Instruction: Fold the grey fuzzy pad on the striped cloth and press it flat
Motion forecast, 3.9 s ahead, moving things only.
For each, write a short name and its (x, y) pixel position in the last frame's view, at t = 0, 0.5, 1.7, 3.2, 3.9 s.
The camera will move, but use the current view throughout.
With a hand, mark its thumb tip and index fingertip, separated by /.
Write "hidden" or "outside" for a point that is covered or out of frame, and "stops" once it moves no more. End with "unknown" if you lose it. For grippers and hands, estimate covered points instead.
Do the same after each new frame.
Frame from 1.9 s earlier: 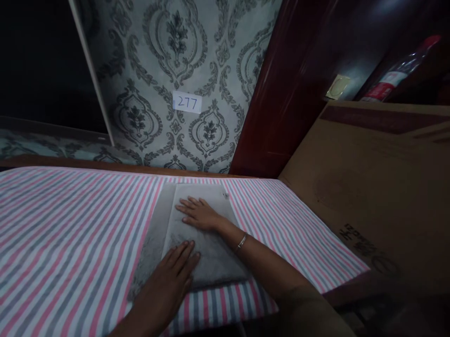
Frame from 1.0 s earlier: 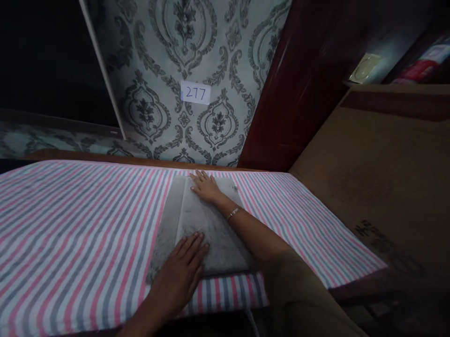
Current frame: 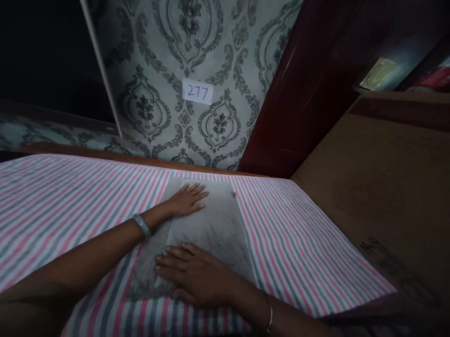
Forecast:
left hand: (204, 206)/(208, 194) (204, 185)/(201, 176) (221, 190)/(221, 181) (157, 301)/(175, 269) (151, 301)/(172, 275)
right hand: (168, 302)/(154, 272) (167, 297)/(154, 270) (178, 291)/(167, 263) (180, 243)/(165, 232) (165, 202)/(164, 188)

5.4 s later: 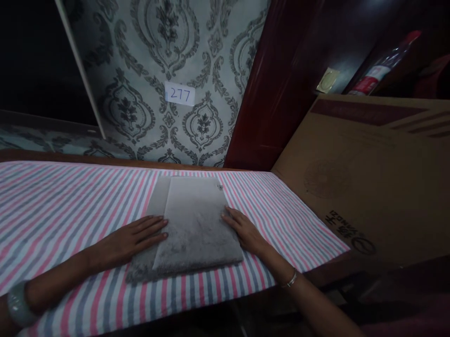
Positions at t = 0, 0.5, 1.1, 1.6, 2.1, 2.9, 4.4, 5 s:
grey fuzzy towel: (190, 221) (190, 223) (191, 180) (186, 226) (186, 231) (191, 226) stops
right hand: (230, 231)/(222, 215) (226, 233)/(220, 214) (233, 184)/(229, 179) (220, 184)/(218, 187) (217, 196)/(217, 185) (180, 277)/(164, 250) (215, 203)/(202, 199) (199, 198)/(194, 188)

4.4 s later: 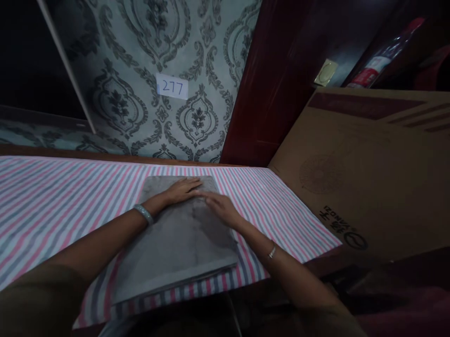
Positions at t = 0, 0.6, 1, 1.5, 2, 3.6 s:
left hand: (200, 193)/(203, 185) (197, 277)/(216, 248) (183, 233)/(196, 220) (165, 194)/(171, 185) (162, 191)/(165, 181) (153, 211)/(158, 205)
right hand: (204, 199)/(192, 196) (192, 194)/(188, 184) (191, 194)/(188, 185) (156, 235)/(149, 216) (158, 283)/(140, 270) (219, 203)/(214, 201)

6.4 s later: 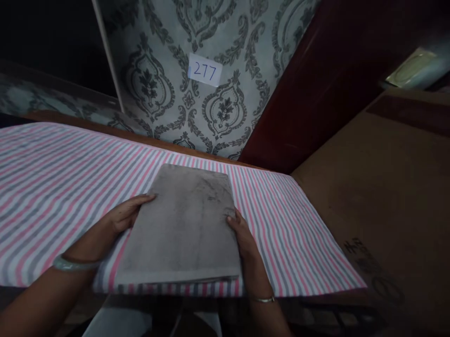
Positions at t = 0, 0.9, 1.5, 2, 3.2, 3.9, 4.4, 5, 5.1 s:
grey fuzzy towel: (188, 217) (182, 223) (180, 194) stops
left hand: (151, 200)/(158, 197) (162, 203)/(170, 192) (160, 188)/(165, 178) (188, 206)/(197, 194) (187, 216)/(192, 197) (188, 220)/(195, 196) (188, 217)/(194, 194) (192, 218)/(194, 195) (191, 218)/(194, 194)
right hand: (227, 218)/(225, 204) (222, 232)/(221, 216) (217, 206)/(221, 194) (190, 236)/(179, 222) (196, 216)/(197, 217) (179, 236)/(183, 238) (275, 326)/(269, 321) outside/(318, 307) (302, 326)/(292, 295)

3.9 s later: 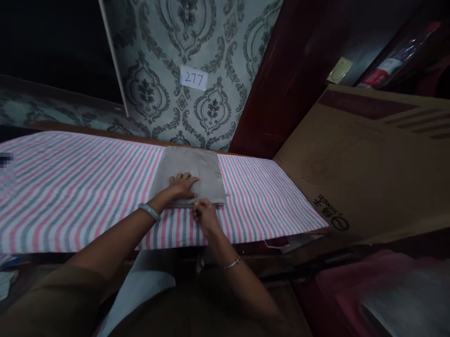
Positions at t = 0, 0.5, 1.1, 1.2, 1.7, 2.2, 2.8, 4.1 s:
left hand: (195, 196)/(198, 179) (195, 194)/(197, 178) (198, 194)/(197, 178) (198, 194)/(197, 178) (219, 210)/(223, 188) (210, 184)/(209, 184) (208, 183)/(206, 180) (209, 184)/(206, 182)
right hand: (194, 202)/(196, 205) (261, 220)/(258, 223) (281, 222)/(280, 203) (273, 214)/(268, 204) (235, 197)/(231, 191) (227, 191)/(225, 183) (222, 186)/(220, 187) (222, 180)/(222, 182)

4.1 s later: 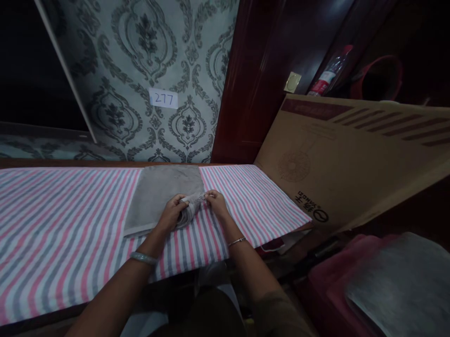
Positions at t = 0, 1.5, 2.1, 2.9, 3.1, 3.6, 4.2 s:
left hand: (191, 203)/(189, 200) (190, 203)/(188, 201) (180, 201)/(179, 195) (185, 197)/(190, 194) (187, 197)/(190, 198) stops
right hand: (205, 195)/(205, 197) (207, 192)/(205, 193) (190, 197)/(194, 192) (194, 193)/(191, 192) stops

